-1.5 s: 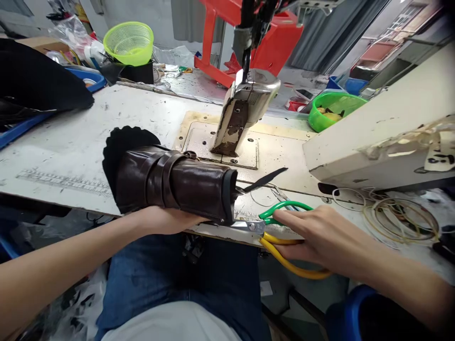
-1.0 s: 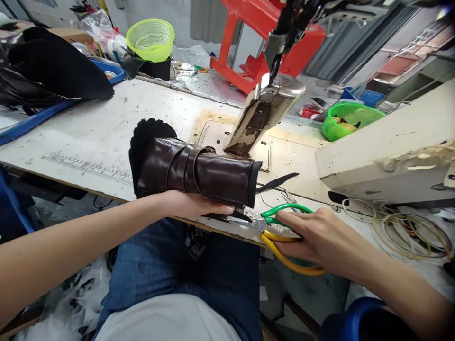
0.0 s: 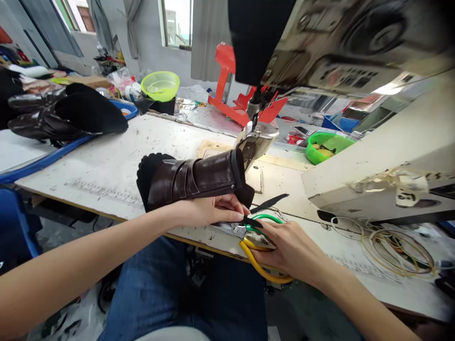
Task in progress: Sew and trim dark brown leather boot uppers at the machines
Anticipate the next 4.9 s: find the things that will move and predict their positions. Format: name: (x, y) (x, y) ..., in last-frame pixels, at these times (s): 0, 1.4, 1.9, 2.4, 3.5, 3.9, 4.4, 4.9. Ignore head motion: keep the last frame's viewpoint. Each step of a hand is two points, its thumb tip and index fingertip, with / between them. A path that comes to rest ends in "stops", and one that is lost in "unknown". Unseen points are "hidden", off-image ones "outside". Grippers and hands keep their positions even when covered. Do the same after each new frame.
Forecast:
scissors with green and yellow handles: (255, 240) (265, 247) (284, 224) (191, 211) (245, 219) (244, 220) (230, 217) (215, 220)
dark brown leather boot upper: (193, 182) (197, 185) (178, 217) (157, 255) (189, 238) (185, 238) (170, 242) (160, 252)
thin black trimmed strip: hidden hidden hidden hidden hidden hidden (197, 208) (186, 188)
left hand: (245, 218)/(240, 217) (184, 196)/(174, 189) unknown
right hand: (253, 245)/(262, 241) (259, 250)/(278, 255) (257, 242)/(272, 226) (201, 224)/(206, 219) (246, 220)/(255, 216) (247, 222)/(254, 217) (230, 214)/(240, 213) (220, 221)/(224, 218)

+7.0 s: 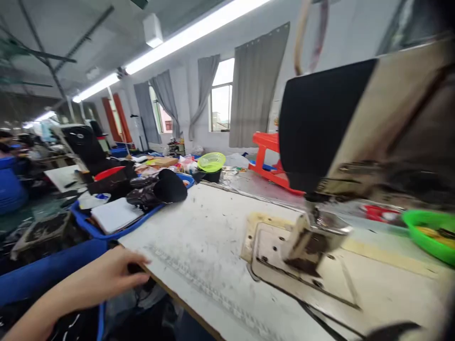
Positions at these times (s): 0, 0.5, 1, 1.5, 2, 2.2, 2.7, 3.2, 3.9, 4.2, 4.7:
scissors with green and yellow handles: hidden hidden outside outside outside outside outside outside outside (251, 330) (227, 286)
dark brown leather boot upper: (158, 189) (164, 192) (218, 289) (225, 307) (218, 297) (218, 298) (215, 305) (220, 318) (214, 304) (214, 302) (210, 247)
left hand: (151, 254)/(151, 246) (153, 188)/(147, 184) (234, 245)/(239, 239) (255, 290)/(270, 290) (255, 309)/(261, 319) (256, 305)/(260, 322) (256, 304)/(257, 323) (268, 313)/(267, 321) (282, 306)/(266, 294) (283, 299)/(265, 286) (222, 295)/(219, 291)

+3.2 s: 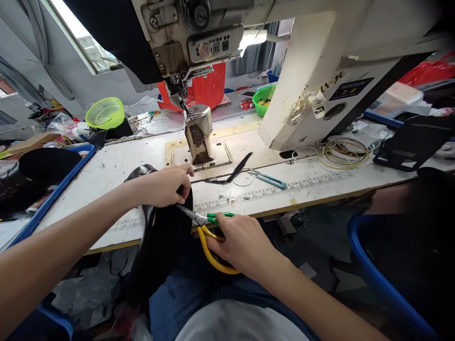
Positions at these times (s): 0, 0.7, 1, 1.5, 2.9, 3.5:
scissors with green and yellow handles: (208, 227) (186, 216) (176, 215) (157, 207) (191, 205) (194, 203)
dark brown leather boot upper: (162, 227) (152, 227) (150, 227) (131, 194) (132, 191) (138, 191)
left hand: (181, 199)/(182, 203) (181, 187)/(175, 189) (180, 183)/(173, 185) (146, 214)/(151, 214) (153, 205)/(156, 190) (156, 212)/(160, 196)
right hand: (209, 233)/(221, 233) (185, 222)/(197, 219) (176, 216)/(185, 212) (154, 204)/(164, 199) (193, 205)/(202, 207) (201, 207)/(209, 205)

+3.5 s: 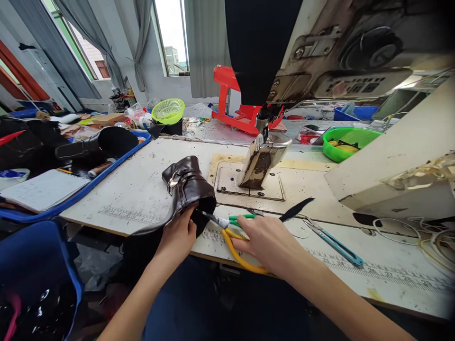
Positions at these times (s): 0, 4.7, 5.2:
scissors with green and yellow handles: (231, 231) (291, 256) (281, 256)
dark brown leather boot upper: (185, 197) hidden (199, 214)
right hand: (239, 240)/(249, 242) (290, 256)/(306, 257) (281, 258)/(293, 255)

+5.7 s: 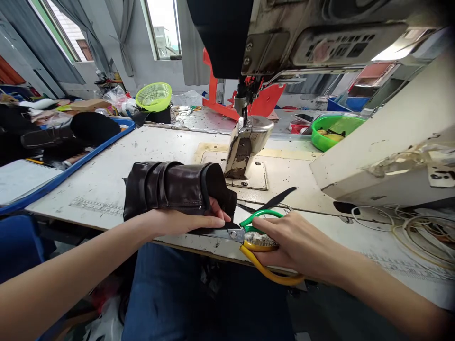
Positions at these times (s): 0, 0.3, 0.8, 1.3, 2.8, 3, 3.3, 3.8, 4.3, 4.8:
scissors with green and yellow handles: (252, 241) (244, 237) (236, 248) (223, 258) hidden (420, 274) (280, 230) (195, 214) (208, 210) (263, 238)
dark brown leather boot upper: (178, 192) (178, 187) (182, 181) (182, 191) (206, 196) (216, 213) (214, 205) (172, 265) (192, 261) (189, 256)
left hand: (227, 222)/(221, 223) (235, 216)/(228, 220) (237, 220)/(240, 225) (178, 207)/(174, 213) (186, 207)/(180, 231) (212, 225)/(192, 244) (221, 207)/(230, 196) (148, 222)/(145, 231) (199, 226)/(199, 232) (199, 232)/(202, 234)
right hand: (258, 247)/(266, 243) (246, 247)/(258, 242) (242, 255)/(245, 253) (235, 271)/(235, 260) unknown

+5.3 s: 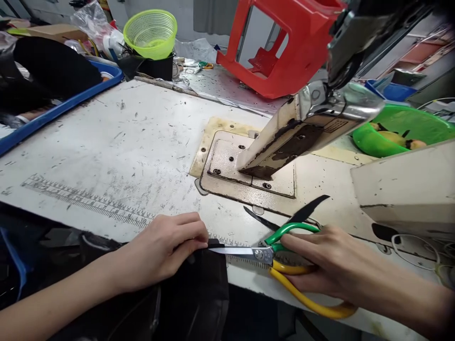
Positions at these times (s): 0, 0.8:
scissors with green and yellow handles: (279, 260) (249, 247)
dark brown leather boot upper: (181, 298) (161, 322)
left hand: (199, 238)/(201, 250) (209, 232)/(202, 238)
right hand: (279, 264)/(297, 266) (255, 257)/(268, 257)

